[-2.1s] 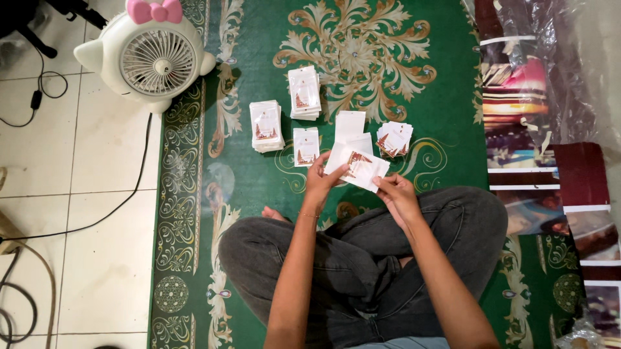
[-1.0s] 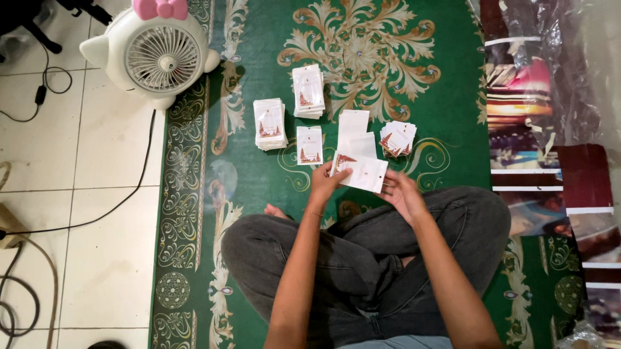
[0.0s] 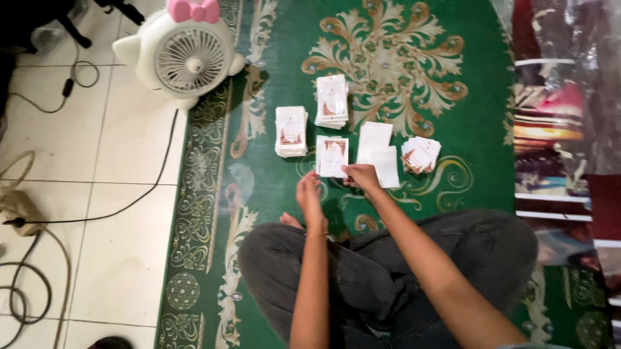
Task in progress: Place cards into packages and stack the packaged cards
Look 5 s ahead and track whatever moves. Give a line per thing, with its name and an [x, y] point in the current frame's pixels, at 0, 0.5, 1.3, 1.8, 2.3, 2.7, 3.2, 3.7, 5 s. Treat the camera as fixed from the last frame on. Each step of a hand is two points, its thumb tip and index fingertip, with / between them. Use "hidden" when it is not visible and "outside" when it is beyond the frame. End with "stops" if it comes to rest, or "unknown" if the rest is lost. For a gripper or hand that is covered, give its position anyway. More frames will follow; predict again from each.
white plastic sleeve: [383, 166] [383, 166] [380, 170] [353, 189] [360, 207] [365, 181] [375, 174] [373, 175] [361, 177]
left hand: [312, 177]/[313, 173] [317, 175]/[319, 168] [324, 177]/[328, 174] [344, 177]/[341, 179] [363, 195]/[356, 190] [357, 186]/[347, 165] [367, 184]/[369, 180] [369, 187]/[367, 186] [365, 187]/[367, 185]
right hand: [343, 168]/[347, 167] [337, 163]/[343, 167] [378, 184]/[391, 181] [358, 214]/[354, 200] [375, 196]/[374, 193] [372, 188]/[376, 186] [367, 191]/[372, 187] [371, 191]/[372, 190] [367, 192]/[370, 193]

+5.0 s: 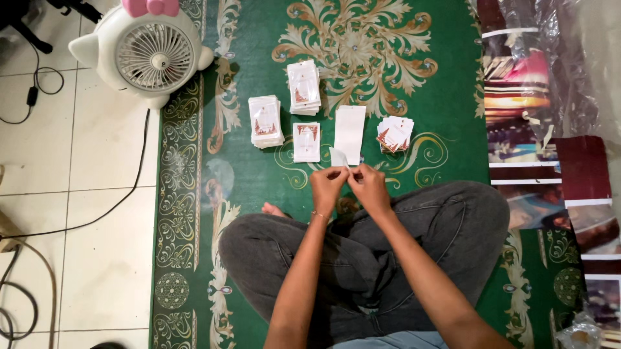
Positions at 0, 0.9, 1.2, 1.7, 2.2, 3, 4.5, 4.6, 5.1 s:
white plastic sleeve: [340, 159] [354, 153] [354, 158] [354, 159] [355, 174] [357, 179] [356, 173] stops
white card with red-brown print: [394, 134] [394, 134] [394, 134] [394, 134] [394, 134] [394, 134] [399, 130] [390, 134] [373, 153]
left hand: [347, 169]/[348, 167] [334, 164]/[321, 152] [335, 160]/[335, 161] [328, 163]/[312, 157] [356, 194]/[362, 155] [359, 192]/[361, 165] [364, 190]/[357, 156] [373, 191]/[366, 157] [371, 190]/[361, 159]
right hand: [349, 175]/[352, 175] [366, 164]/[370, 156] [365, 167]/[369, 158] [361, 171]/[367, 156] [360, 179]/[357, 169] [362, 183]/[359, 174] [409, 133]/[413, 128] [402, 140]/[405, 130] [374, 176]/[381, 135]

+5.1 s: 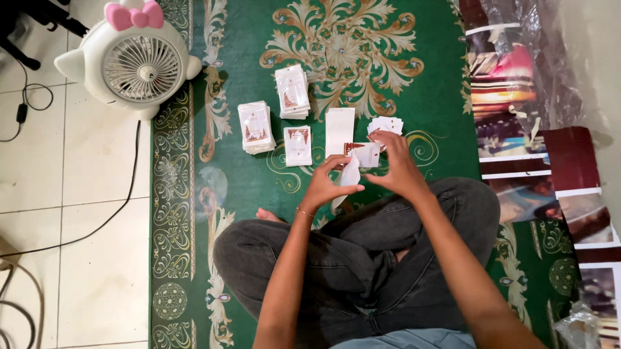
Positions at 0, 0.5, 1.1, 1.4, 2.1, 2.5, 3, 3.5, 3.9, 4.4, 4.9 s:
white card with red-brown print: [362, 154] [364, 160] [378, 152] [374, 164] [374, 175] [373, 172] [374, 174] [374, 175] [372, 176] [370, 177] [367, 177]
right hand: [365, 177]/[370, 136] [364, 175]/[361, 145] [376, 169]/[378, 157] [374, 181]/[371, 152] [375, 188]/[368, 166] [371, 183]/[366, 165] [371, 187]/[367, 162] [372, 190]/[369, 162] [371, 194]/[366, 162] [368, 191]/[363, 168] [366, 196]/[371, 149]

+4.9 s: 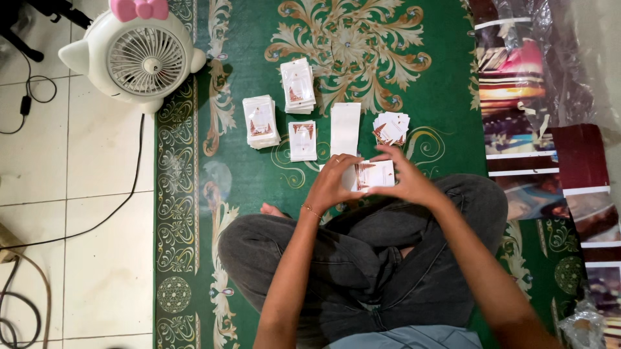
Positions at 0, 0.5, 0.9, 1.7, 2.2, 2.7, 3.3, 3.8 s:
white plastic sleeve: [352, 176] [356, 176] [355, 175] [360, 164] [363, 170] [363, 182] [313, 142] [300, 139]
white card with red-brown print: [375, 174] [362, 176] [358, 175] [362, 164] [360, 170] [361, 182] [312, 144] [301, 140]
left hand: [364, 198]/[364, 159] [363, 196]/[361, 159] [363, 195]/[361, 159] [336, 161]/[338, 152] [344, 169]/[344, 161] [347, 178]/[345, 169] [324, 178]/[326, 178] [328, 176]/[327, 176]
right hand: [373, 194]/[378, 146] [372, 175]/[373, 172] [365, 177]/[366, 173] [378, 168]/[387, 162] [370, 173]/[375, 163] [375, 184]/[380, 173] [320, 146]/[325, 145] [310, 136]/[317, 132]

